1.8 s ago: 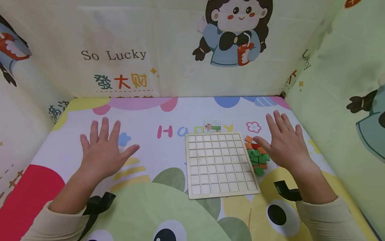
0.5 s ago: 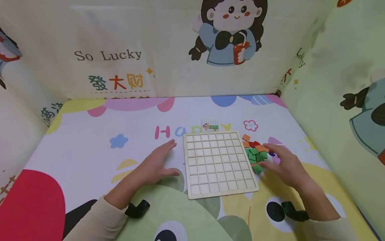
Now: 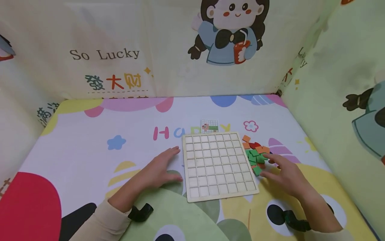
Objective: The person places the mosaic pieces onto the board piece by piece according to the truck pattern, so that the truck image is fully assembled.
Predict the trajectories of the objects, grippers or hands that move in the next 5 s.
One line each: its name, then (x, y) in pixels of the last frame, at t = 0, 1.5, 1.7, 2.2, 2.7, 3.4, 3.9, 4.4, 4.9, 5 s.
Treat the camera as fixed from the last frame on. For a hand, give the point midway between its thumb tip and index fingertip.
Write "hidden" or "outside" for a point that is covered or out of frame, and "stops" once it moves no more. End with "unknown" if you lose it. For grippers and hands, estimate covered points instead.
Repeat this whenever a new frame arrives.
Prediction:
green square mosaic tile: (257, 171) (257, 169) (256, 168) (256, 169) (247, 166) stops
left hand: (179, 165) (187, 169) (187, 168) (187, 169) (187, 169) (187, 169) (187, 170) (187, 171) (191, 171) (191, 171)
right hand: (263, 166) (259, 172) (258, 172) (257, 172) (250, 169) (247, 170) stops

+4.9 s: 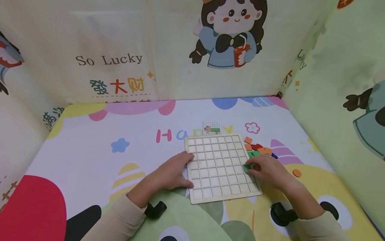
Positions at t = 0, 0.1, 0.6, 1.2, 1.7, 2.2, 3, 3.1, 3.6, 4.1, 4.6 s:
green square mosaic tile: (256, 153) (256, 153) (256, 153) (256, 153) (256, 153) (255, 154) (254, 153) (254, 153) (252, 154) (245, 160) (240, 163)
right hand: (247, 171) (247, 171) (248, 171) (256, 162) (258, 155) (256, 155) (253, 154) (253, 154) (253, 155) (245, 162) (240, 165)

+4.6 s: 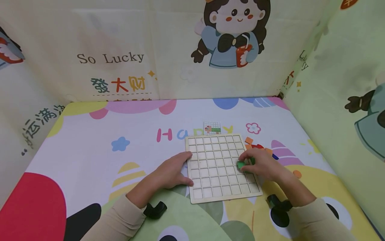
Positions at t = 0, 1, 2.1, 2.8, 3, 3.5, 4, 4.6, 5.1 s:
right hand: (240, 167) (238, 171) (238, 172) (238, 172) (238, 172) (240, 168) (251, 160) (256, 160) (256, 160)

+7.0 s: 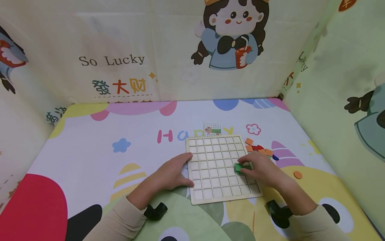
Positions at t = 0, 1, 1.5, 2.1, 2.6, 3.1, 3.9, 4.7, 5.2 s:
green square mosaic tile: (239, 167) (232, 170) stops
right hand: (240, 169) (233, 172) (232, 172) (232, 172) (231, 171) (233, 171) (253, 163) (264, 162) (264, 162)

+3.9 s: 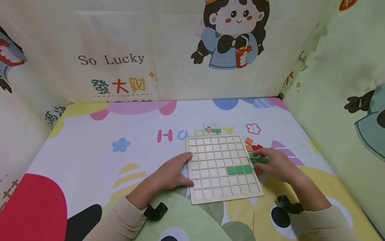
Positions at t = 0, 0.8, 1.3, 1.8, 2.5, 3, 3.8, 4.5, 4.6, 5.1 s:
green square mosaic tile: (263, 161) (263, 161) (263, 160) (259, 159) (245, 161) (236, 164) (225, 171) (223, 172) stops
right hand: (253, 162) (264, 162) (264, 161) (261, 160) (246, 163) (237, 166) (226, 172) (224, 174) stops

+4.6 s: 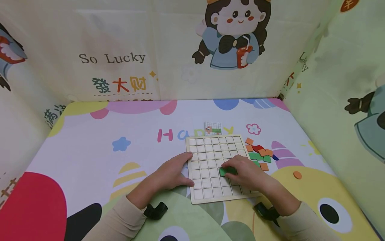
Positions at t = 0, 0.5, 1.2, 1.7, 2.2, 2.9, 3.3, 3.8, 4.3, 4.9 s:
right hand: (224, 173) (224, 173) (223, 173) (224, 172) (238, 166) (257, 162) (262, 161) (267, 162) (267, 162) (271, 161)

